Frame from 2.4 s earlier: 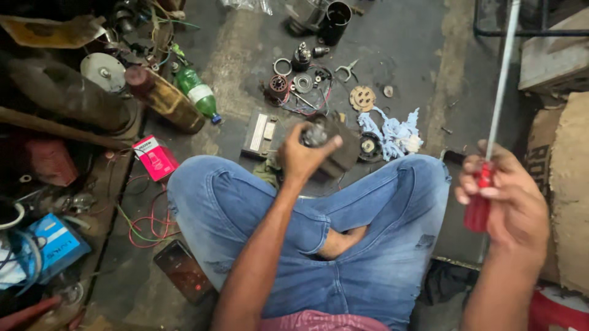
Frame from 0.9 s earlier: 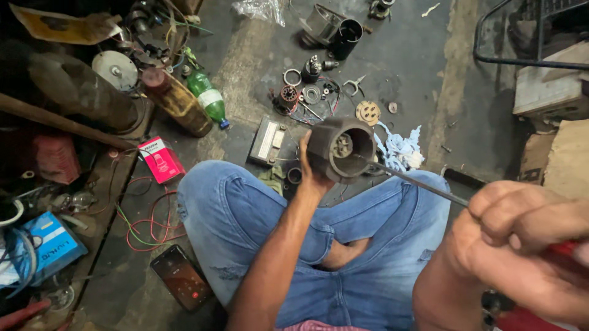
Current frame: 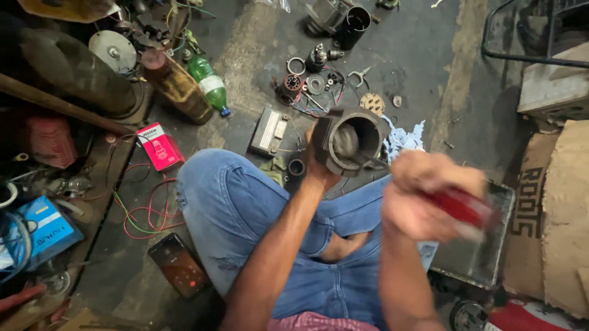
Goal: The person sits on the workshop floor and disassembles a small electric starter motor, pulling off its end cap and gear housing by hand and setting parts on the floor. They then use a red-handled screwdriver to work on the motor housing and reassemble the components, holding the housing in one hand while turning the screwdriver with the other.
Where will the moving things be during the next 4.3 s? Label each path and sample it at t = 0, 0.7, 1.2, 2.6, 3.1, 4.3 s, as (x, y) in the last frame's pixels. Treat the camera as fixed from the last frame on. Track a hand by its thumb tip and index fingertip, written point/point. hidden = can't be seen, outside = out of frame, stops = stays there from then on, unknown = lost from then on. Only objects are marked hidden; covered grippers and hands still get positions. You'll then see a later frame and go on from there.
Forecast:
red-handled long screwdriver: (428, 188) (442, 237) (411, 245) (410, 134) (403, 133) (373, 143)
dark finned hollow metal cylinder: (348, 141) (350, 146) (353, 147) (369, 165) (363, 158) (346, 158)
red starter motor body with silver end plate: (344, 140) (353, 141) (358, 145) (339, 127) (333, 122) (304, 123)
left hand: (313, 127)/(334, 120) (316, 125)/(337, 119) (315, 127)/(344, 120) (344, 132)/(344, 117) (324, 122)/(326, 117) (292, 126)/(280, 126)
right hand: (495, 249)/(448, 184) (511, 318)/(512, 301) (446, 325)/(423, 261) (357, 140)/(372, 124) (363, 146)/(367, 139) (357, 176)/(344, 131)

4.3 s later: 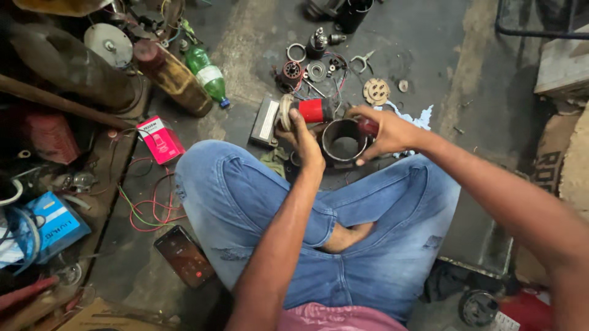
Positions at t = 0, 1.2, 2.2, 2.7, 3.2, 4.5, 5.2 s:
red-handled long screwdriver: (377, 130) (427, 111) (417, 102) stops
red starter motor body with silver end plate: (306, 111) (337, 141) (342, 161) (345, 160) stops
round black motor end cap: hidden (381, 140) (381, 140) (381, 140) (381, 140) (431, 130) (376, 157)
left hand: (293, 114)/(282, 116) (360, 153)/(337, 120) (337, 178)/(343, 140) (337, 176)/(340, 140) (336, 183)/(340, 144) (338, 154)/(344, 145) (338, 149)/(343, 148)
right hand: (361, 164)/(347, 117) (411, 127)/(404, 123) (355, 152)/(357, 145) (405, 119)/(405, 114) (375, 128)/(382, 115) (464, 134)/(417, 114) (380, 183)/(379, 135)

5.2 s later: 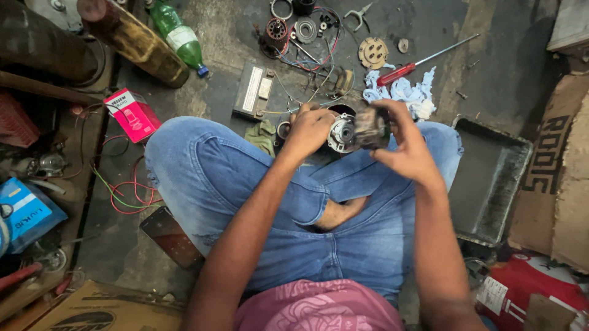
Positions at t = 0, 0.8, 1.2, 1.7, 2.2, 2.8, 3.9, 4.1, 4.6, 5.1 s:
red starter motor body with silver end plate: (341, 133) (334, 137) (333, 136) (343, 134) (341, 135) (341, 135) (330, 135) (321, 137) (331, 134) (338, 136)
round black motor end cap: (370, 128) (348, 135) (351, 135) (414, 124) (422, 125) (460, 109) (411, 119) (373, 132) (398, 118) (378, 108)
left hand: (330, 118)/(336, 117) (326, 110)/(333, 113) (325, 110)/(333, 114) (330, 121)/(334, 116) (330, 124)/(331, 117) (330, 123)/(330, 118) (315, 108)/(321, 118) (314, 103)/(322, 116) (319, 105)/(324, 117) (326, 117)/(322, 119)
right hand: (374, 156)/(374, 103) (358, 164)/(341, 116) (351, 162)/(353, 113) (440, 139)/(421, 100) (446, 137)/(410, 104) (480, 127)/(452, 89) (360, 148)/(384, 101) (335, 163)/(353, 112) (355, 144)/(402, 100) (370, 116)/(373, 92)

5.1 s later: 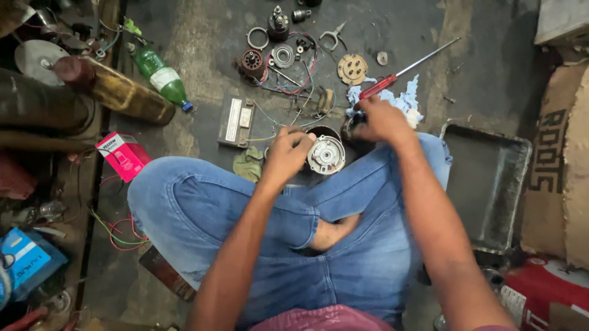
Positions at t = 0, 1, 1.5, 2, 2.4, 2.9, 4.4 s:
round black motor end cap: (356, 127) (358, 132) (358, 132) (358, 132) (360, 131) (362, 114) (331, 157)
left hand: (311, 137)/(309, 138) (313, 134)/(311, 136) (312, 132)/(309, 135) (320, 143)/(312, 139) (310, 131)/(310, 134) (309, 130)/(313, 133) (309, 121)/(313, 137)
right hand: (359, 129)/(359, 106) (397, 63)/(403, 63) (337, 149)/(343, 141) (334, 149)/(342, 141) (365, 132)/(370, 101) (357, 129)/(366, 91) (332, 175)/(352, 124)

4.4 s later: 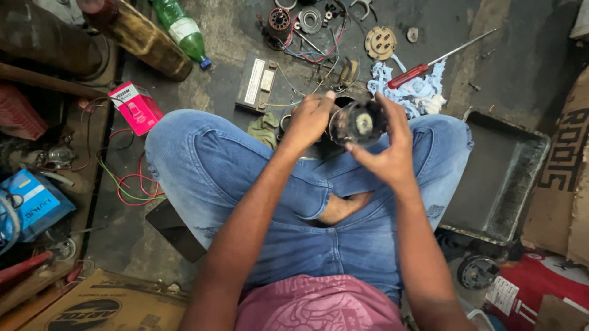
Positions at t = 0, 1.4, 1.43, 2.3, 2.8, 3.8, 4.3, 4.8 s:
red-handled long screwdriver: (430, 64) (430, 64) (430, 64) (430, 64) (430, 64) (430, 64) (450, 42) outside
left hand: (330, 92)/(330, 110) (327, 91)/(330, 108) (327, 91)/(330, 108) (335, 97)/(334, 111) (340, 110)/(339, 106) (334, 158)/(346, 98) (341, 153)/(348, 96) (339, 150)/(348, 93)
right hand: (349, 148)/(378, 97) (337, 151)/(373, 108) (337, 151)/(373, 109) (339, 152)/(369, 110) (336, 149)/(367, 102) (415, 72)/(419, 43) (441, 52)/(436, 41) outside

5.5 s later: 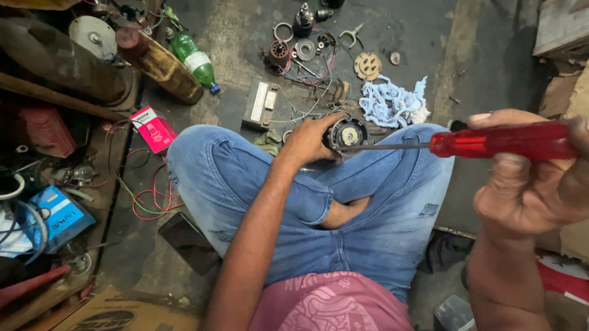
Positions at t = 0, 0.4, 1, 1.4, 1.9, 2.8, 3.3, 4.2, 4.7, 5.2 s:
red-handled long screwdriver: (442, 144) (438, 141) (435, 143) (412, 148) (419, 145) (426, 139) (434, 137) (398, 126) (407, 123) (392, 123)
right hand: (512, 156)/(526, 139) (508, 153)/(533, 134) (494, 160)/(533, 139) (437, 166)/(500, 137) (416, 141)/(482, 104) (430, 142)/(465, 93) (441, 135)/(477, 93) (377, 143)/(371, 125) (377, 141)/(375, 122) (370, 141)/(368, 121)

